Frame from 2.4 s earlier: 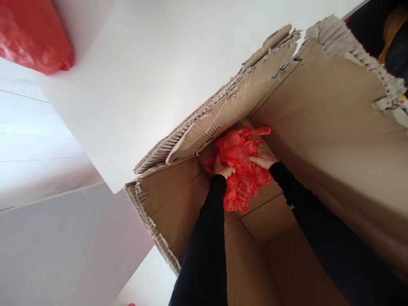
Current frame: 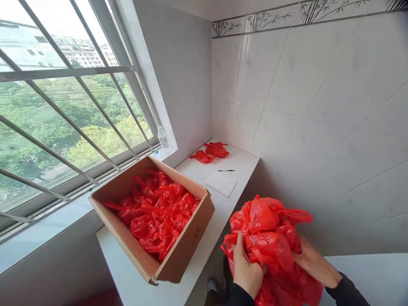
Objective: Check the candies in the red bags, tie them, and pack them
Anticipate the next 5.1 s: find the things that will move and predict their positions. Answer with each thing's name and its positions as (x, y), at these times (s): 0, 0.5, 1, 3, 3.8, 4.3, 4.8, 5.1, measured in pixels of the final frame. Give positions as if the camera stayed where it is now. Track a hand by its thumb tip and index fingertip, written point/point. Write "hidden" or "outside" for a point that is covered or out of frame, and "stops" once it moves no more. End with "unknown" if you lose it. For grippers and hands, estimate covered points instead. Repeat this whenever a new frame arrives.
bunch of red plastic bags: (268, 247) (227, 158) (210, 146) (221, 146) stops
red plastic bag of candies: hidden hidden hidden (231, 164) (231, 164) (231, 163) (230, 179) (236, 183)
right hand: (283, 254)/(278, 245) (227, 152)/(227, 153) unknown

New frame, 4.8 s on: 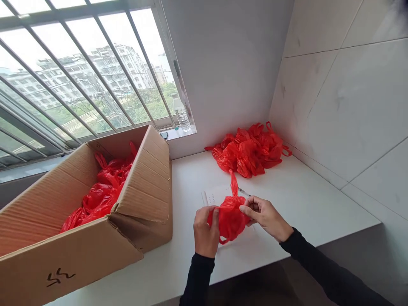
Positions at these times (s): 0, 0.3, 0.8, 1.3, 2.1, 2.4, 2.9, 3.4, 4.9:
red plastic bag of candies: (230, 218) (237, 235) (238, 237) (234, 217) (227, 225) (227, 235) (231, 235) (233, 235) (239, 238)
left hand: (216, 210)/(219, 210) (217, 219)/(220, 203) (218, 222)/(220, 225) (224, 209)/(214, 193) (212, 226)/(209, 227) (201, 228)/(196, 225) (208, 229)/(210, 243) (205, 237)/(211, 241) (213, 233)/(205, 213)
right hand: (241, 206)/(244, 211) (237, 213)/(236, 205) (249, 222)/(242, 219) (243, 207)/(242, 189) (244, 230)/(238, 224) (249, 230)/(246, 225) (255, 231)/(241, 224) (240, 221)/(236, 226) unknown

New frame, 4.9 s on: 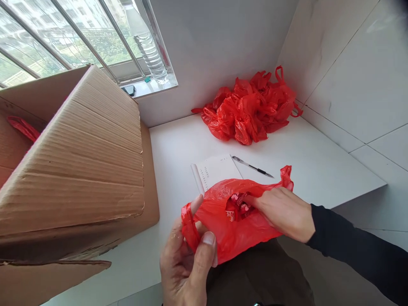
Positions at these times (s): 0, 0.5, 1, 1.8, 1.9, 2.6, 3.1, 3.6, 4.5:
red plastic bag of candies: (236, 217) (234, 217) (235, 218) (233, 217) (234, 217) (204, 186) (197, 181) (191, 187) (204, 189)
left hand: (207, 231)/(192, 202) (207, 231)/(194, 202) (203, 227)/(188, 202) (175, 247)/(170, 224) (170, 247)/(168, 225) (169, 167)/(182, 168) (196, 181)/(206, 178) (220, 196)/(221, 191) (190, 190)/(202, 179)

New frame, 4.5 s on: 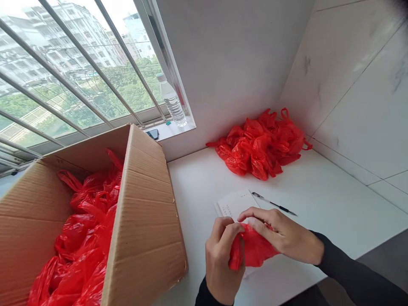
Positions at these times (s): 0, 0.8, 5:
red plastic bag of candies: (252, 245) (247, 240) (96, 182)
left hand: (236, 244)/(249, 235) (215, 257)/(217, 237) unknown
right hand: (248, 220)/(237, 224) (271, 211)/(272, 216) (240, 178)/(237, 169)

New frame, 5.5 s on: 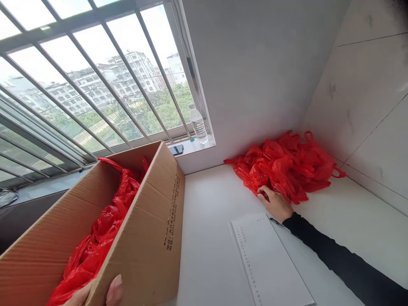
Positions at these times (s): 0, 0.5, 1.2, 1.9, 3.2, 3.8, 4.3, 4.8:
red plastic bag of candies: (258, 178) (253, 202) (258, 261) (259, 257) (259, 252) (259, 254) (263, 255) (265, 262)
right hand: (259, 195)/(258, 195) (265, 213)/(263, 212) (266, 251)/(253, 234) (279, 253)/(278, 258) (291, 235)/(289, 239) (271, 272)/(258, 275) (280, 259)/(255, 231) (274, 289)/(262, 280)

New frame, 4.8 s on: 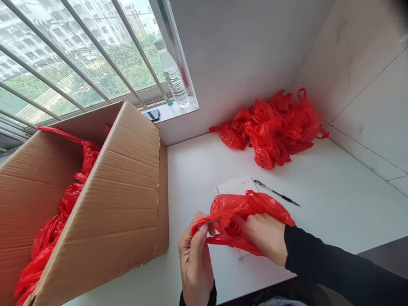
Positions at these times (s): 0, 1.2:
left hand: (205, 226)/(215, 242) (214, 228)/(209, 210)
right hand: (251, 238)/(241, 233) (247, 229)/(243, 227)

